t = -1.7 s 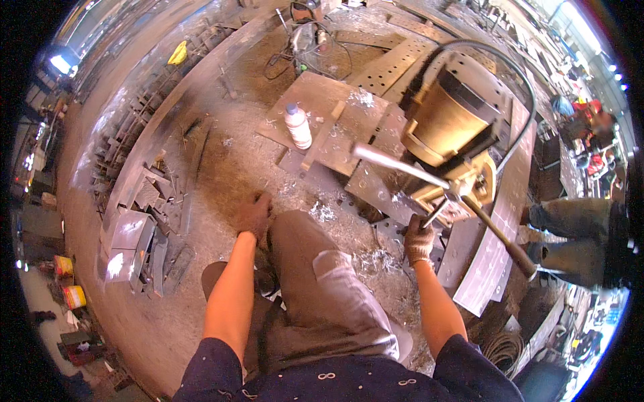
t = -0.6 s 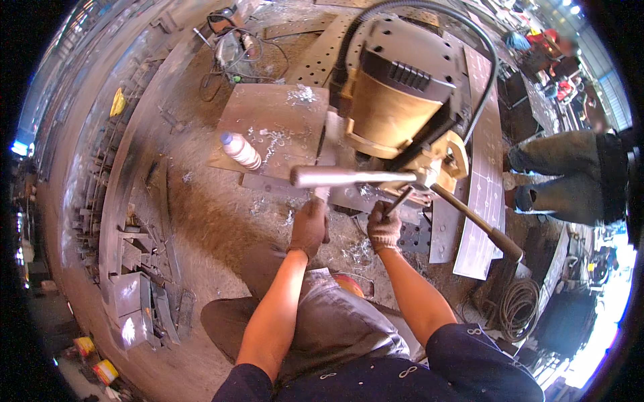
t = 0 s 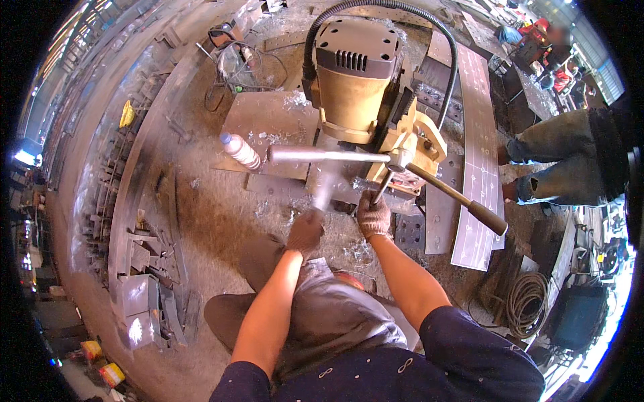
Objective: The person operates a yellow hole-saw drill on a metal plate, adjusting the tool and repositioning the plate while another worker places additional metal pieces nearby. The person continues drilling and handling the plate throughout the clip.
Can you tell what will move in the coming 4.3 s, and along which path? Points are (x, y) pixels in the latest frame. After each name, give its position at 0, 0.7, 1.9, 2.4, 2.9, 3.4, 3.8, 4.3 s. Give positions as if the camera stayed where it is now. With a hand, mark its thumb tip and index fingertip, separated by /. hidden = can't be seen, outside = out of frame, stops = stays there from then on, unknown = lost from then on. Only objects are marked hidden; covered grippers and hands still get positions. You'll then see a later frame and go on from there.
yellow magnetic drill: (370, 111) (372, 110) (387, 108) (400, 108) (394, 101) (401, 102) (404, 101) (426, 113)
narrow flat metal strip: (324, 185) (324, 198) (280, 188) (305, 177) (306, 204) (312, 210) hidden hidden
left hand: (321, 213)/(319, 226) (319, 212)/(319, 226) (298, 207)/(303, 216) (309, 195)/(305, 203) (307, 222)/(295, 234) (294, 216)/(291, 215) (260, 214)/(256, 212) (297, 189)/(296, 191)
right hand: (361, 199)/(365, 195) (359, 197)/(364, 195) (366, 194)/(369, 196) (370, 195)/(374, 198) (367, 194)/(369, 200) (371, 192)/(373, 197) (371, 197)/(373, 199) (376, 203)/(378, 206)

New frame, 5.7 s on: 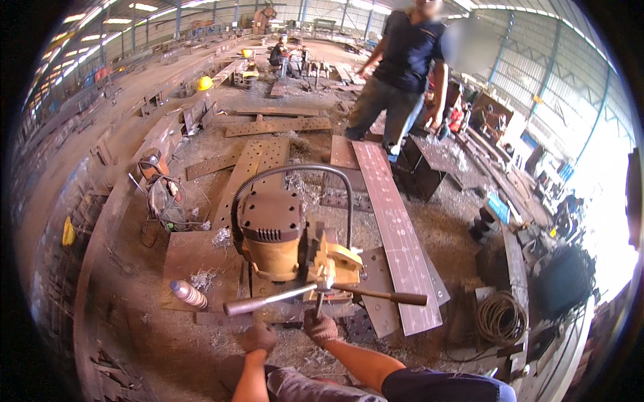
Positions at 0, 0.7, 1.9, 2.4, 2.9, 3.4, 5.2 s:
yellow magnetic drill: (292, 251) (256, 235) (273, 242) (267, 240) (261, 242) (259, 242) (286, 280)
long steel plate with chalk markings: (396, 229) (396, 229) (396, 229) (395, 237) (403, 236) (405, 234) (409, 217)
left hand: (270, 328)/(265, 331) (259, 327)/(260, 320) (221, 272)/(225, 272) (222, 276)/(227, 276) (226, 276)/(229, 277) (220, 276)/(225, 276) (287, 302)/(234, 274)
right hand: (305, 314)/(309, 315) (293, 309)/(295, 308) (397, 293)/(411, 276) (414, 319)/(408, 325) (434, 311)/(430, 319) (428, 311)/(424, 319) (356, 216)/(367, 212)

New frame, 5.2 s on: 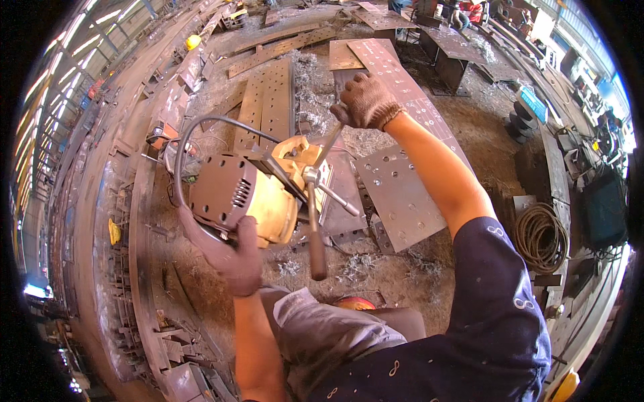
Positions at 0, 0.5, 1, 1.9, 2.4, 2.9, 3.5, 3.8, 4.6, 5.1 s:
yellow magnetic drill: (264, 196) (270, 160) (257, 137) (294, 129) (291, 130) (325, 123) (310, 137) (311, 140) (292, 123) (290, 134)
left hand: (238, 220)/(189, 203) (266, 166)/(207, 150) (223, 152)/(210, 150) (329, 145)/(291, 154) (346, 219)/(334, 211) (240, 306)/(244, 309) (285, 321)/(272, 310) (288, 331)/(279, 323) (287, 336)/(281, 326) (283, 318)/(278, 314)
right hand: (335, 111)/(352, 105) (338, 80)/(352, 77) (327, 68)/(339, 56) (277, 40)/(283, 35) (315, 44)/(316, 43) (359, 110)/(362, 109) (343, 117)/(339, 120) (341, 114)/(332, 117) (352, 64)/(322, 69) (381, 168)/(369, 172)

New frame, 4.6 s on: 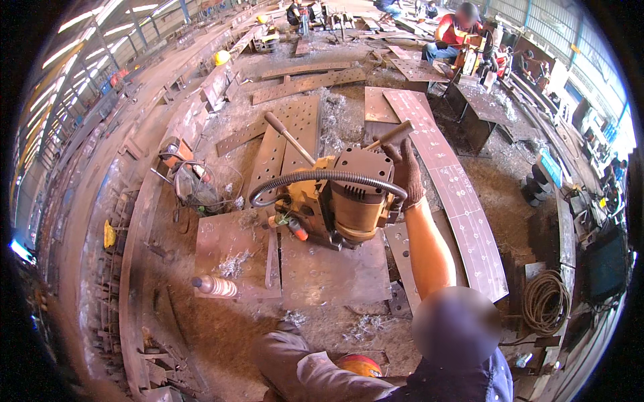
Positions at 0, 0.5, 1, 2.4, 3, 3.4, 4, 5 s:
left hand: (288, 392)/(282, 382) (288, 377)/(282, 371) (277, 382)/(274, 378) (274, 387)/(268, 380) (260, 396)/(265, 397) outside outside/(252, 393) (247, 398)/(255, 383)
right hand: (411, 139)/(376, 137) (417, 249)/(402, 251) (360, 350)/(363, 350) (402, 372)/(403, 370) (413, 358)/(414, 358) (429, 344)/(429, 338) (248, 378)/(245, 369) (261, 382)/(266, 373)

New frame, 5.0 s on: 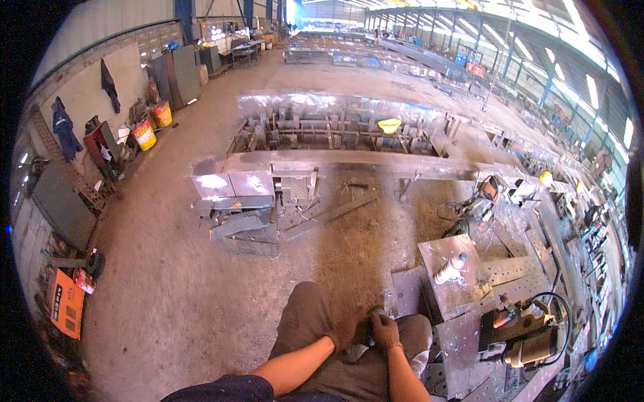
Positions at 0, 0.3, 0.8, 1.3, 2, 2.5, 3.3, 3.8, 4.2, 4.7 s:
left hand: (367, 309)/(374, 311) (367, 312)/(371, 311) (363, 315)/(371, 310) (359, 319)/(367, 312) (366, 322)/(371, 318) (361, 325)/(369, 315) (354, 330)/(362, 317) (358, 331)/(368, 318) (355, 330)/(359, 316) (367, 332)/(368, 322)
right hand: (372, 316)/(373, 317) (370, 316)/(371, 319) (369, 315)/(370, 318) (368, 316)/(369, 316) (365, 319)/(370, 321) (365, 317)/(370, 318) (361, 317)/(365, 317) (360, 319)/(362, 320) (354, 319)/(356, 318) (355, 324)/(356, 318)

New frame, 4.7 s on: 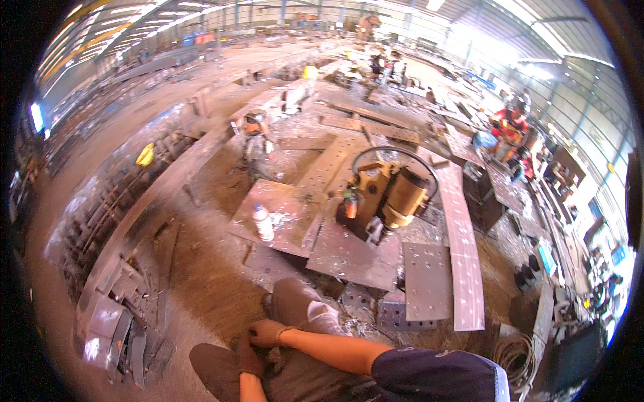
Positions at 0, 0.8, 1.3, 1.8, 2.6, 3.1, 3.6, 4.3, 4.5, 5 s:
left hand: (261, 337)/(256, 328) (240, 331)/(255, 329) stops

